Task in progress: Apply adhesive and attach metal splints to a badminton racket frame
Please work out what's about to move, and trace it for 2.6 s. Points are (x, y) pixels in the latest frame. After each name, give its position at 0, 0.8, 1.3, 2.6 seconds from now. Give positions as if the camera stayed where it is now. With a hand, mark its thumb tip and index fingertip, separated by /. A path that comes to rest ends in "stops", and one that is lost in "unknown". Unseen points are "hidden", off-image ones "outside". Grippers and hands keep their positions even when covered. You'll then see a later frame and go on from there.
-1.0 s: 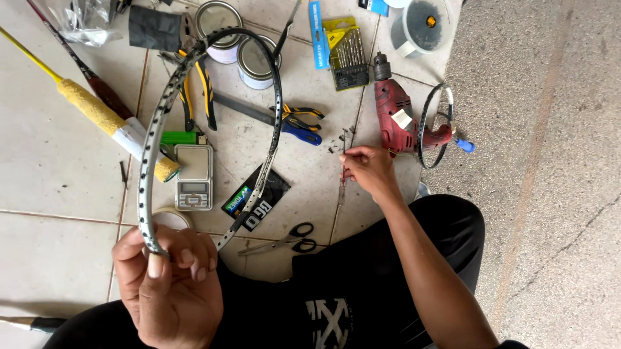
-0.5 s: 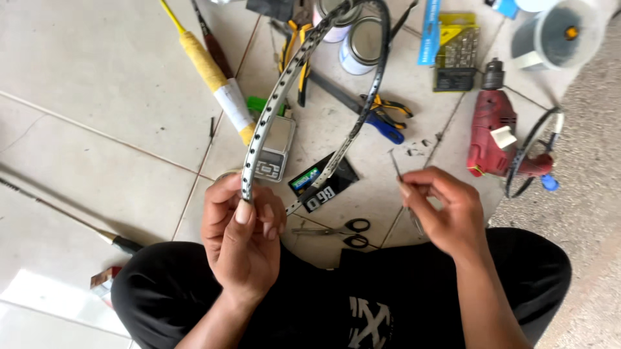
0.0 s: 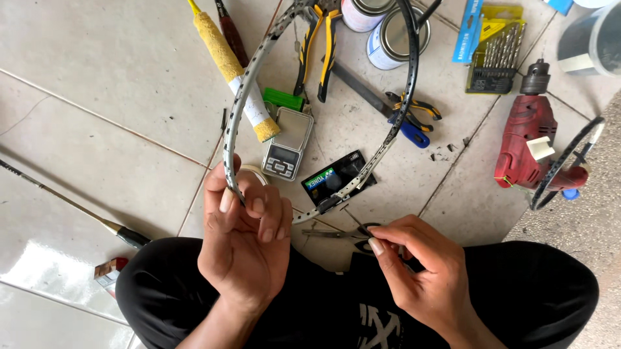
black and white badminton racket frame: (243, 92) (233, 92) (268, 99) (277, 100)
left hand: (232, 200)/(237, 166) (227, 196)/(232, 160) (246, 214)/(249, 178) (252, 217)/(252, 184)

